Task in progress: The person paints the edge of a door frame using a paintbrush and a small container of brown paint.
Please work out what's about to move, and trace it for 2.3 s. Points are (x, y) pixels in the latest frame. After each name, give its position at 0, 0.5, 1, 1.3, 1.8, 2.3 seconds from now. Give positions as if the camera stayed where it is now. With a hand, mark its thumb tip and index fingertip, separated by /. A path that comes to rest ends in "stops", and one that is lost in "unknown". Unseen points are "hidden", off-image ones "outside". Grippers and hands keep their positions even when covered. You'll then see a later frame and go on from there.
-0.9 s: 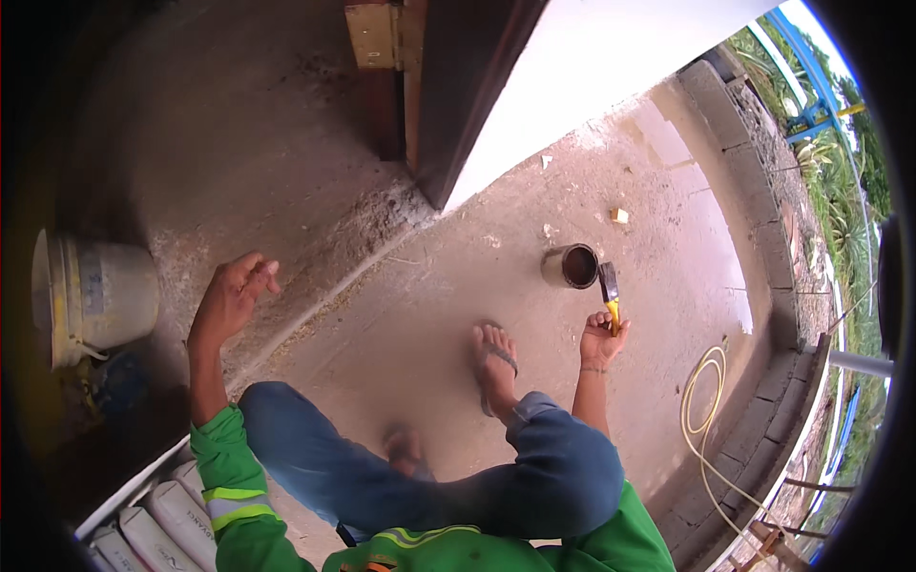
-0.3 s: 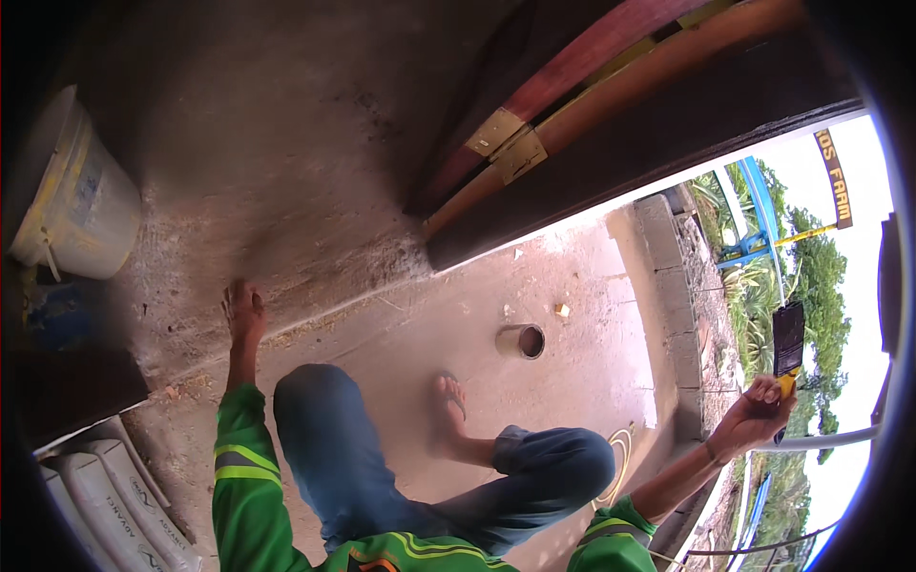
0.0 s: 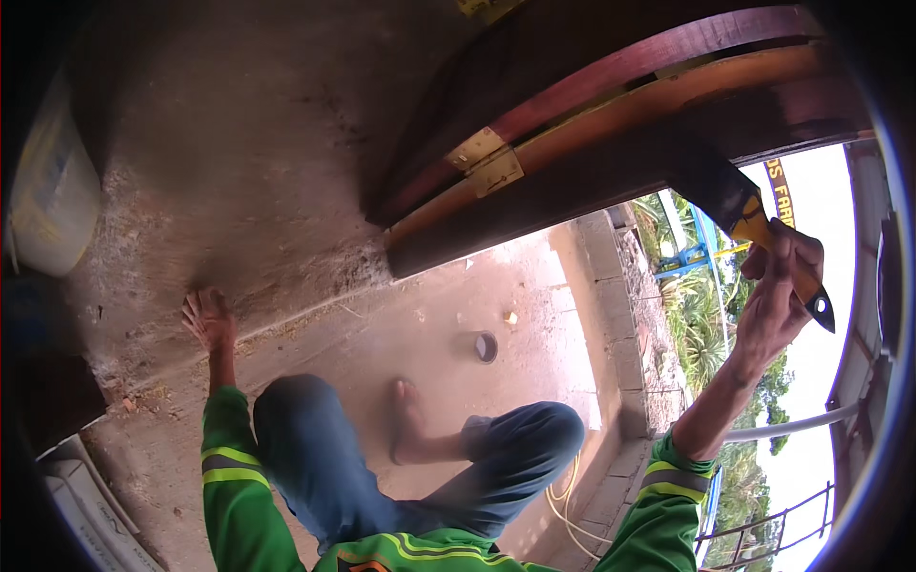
paintbrush with yellow and blue handle: (751, 225) (603, 118) (582, 132) (587, 145) (573, 150) (609, 132)
right hand: (787, 244)/(780, 233) (598, 99)/(603, 98) (569, 119)/(582, 115) (576, 137)/(589, 130) (568, 148)/(569, 135) (626, 121)/(627, 112)

